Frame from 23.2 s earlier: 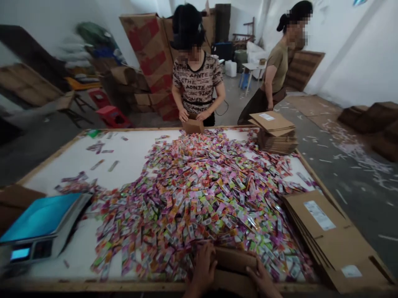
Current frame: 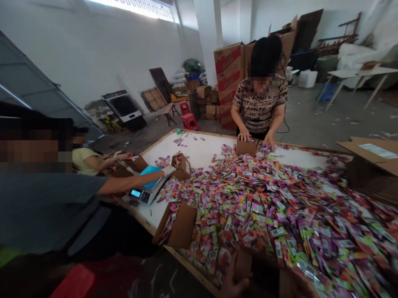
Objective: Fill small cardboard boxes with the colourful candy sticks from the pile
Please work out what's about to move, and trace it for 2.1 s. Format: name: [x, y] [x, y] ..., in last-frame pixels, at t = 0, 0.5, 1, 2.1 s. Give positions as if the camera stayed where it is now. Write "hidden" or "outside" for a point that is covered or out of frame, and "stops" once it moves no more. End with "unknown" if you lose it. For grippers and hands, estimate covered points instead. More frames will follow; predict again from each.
small brown cardboard box with white label: hidden [264, 285] [266, 286] [190, 241]

